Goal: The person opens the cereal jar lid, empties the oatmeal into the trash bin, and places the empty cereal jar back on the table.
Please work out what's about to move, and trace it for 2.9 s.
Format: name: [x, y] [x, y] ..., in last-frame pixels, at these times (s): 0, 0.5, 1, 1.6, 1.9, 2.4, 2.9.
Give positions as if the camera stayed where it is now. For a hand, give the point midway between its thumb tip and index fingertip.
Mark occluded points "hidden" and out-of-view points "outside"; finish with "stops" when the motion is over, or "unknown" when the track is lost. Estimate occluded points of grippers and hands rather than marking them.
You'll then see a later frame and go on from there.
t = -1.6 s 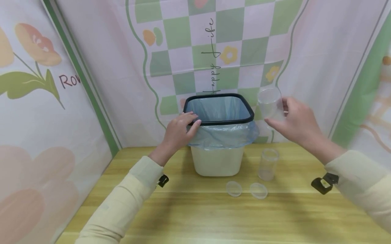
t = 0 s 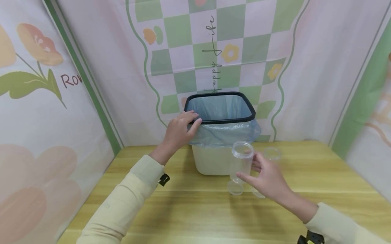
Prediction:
clear plastic jar: [241, 163] [224, 180] [217, 190] [214, 196] stops
right hand: [249, 163] [231, 182] [224, 194] [222, 197] [222, 199] [222, 199] [227, 194]

